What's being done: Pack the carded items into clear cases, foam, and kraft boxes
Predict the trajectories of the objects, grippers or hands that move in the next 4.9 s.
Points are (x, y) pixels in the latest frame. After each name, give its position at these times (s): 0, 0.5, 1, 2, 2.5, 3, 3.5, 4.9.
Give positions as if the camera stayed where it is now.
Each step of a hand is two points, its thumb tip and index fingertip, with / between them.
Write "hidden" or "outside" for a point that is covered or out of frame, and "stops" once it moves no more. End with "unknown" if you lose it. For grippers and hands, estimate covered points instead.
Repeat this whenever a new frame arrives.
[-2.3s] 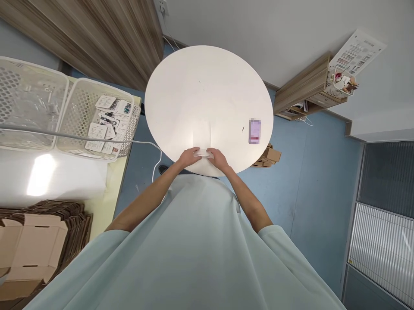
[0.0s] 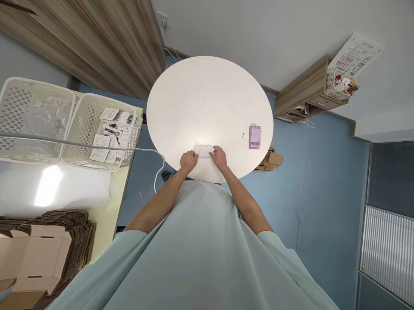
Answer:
white foam-wrapped packet: (204, 151) (198, 151) (181, 153) (182, 152) (182, 152) (182, 152) (182, 152) hidden
flat kraft box blank: (38, 257) (38, 257) (38, 257) (38, 257) (21, 252) (7, 261) (12, 257) (191, 161)
left hand: (198, 155)/(197, 156) (197, 158)/(195, 156) (175, 164)/(174, 160) (100, 199)/(100, 190) (79, 243)/(78, 236) (58, 248)/(76, 238) (58, 253)/(76, 241) (201, 182)/(211, 180)
right hand: (211, 152)/(212, 147) (203, 161)/(202, 152) (183, 166)/(184, 160) (131, 193)/(133, 192) (73, 234)/(73, 235) (70, 247)/(68, 245) (93, 240)/(94, 239) (222, 173)/(223, 171)

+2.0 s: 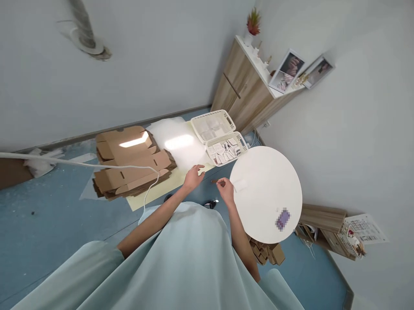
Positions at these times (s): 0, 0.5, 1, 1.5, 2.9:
flat kraft box blank: (134, 160) (135, 156) (133, 155) (135, 155) (259, 197)
left hand: (203, 171)/(204, 167) (156, 179)/(157, 175) (151, 172)/(155, 175) (151, 175)/(156, 177) (248, 213)/(253, 218)
right hand: (218, 183)/(218, 183) (181, 175)/(180, 176) (162, 178)/(159, 176) (162, 185)/(161, 185) (273, 221)/(267, 219)

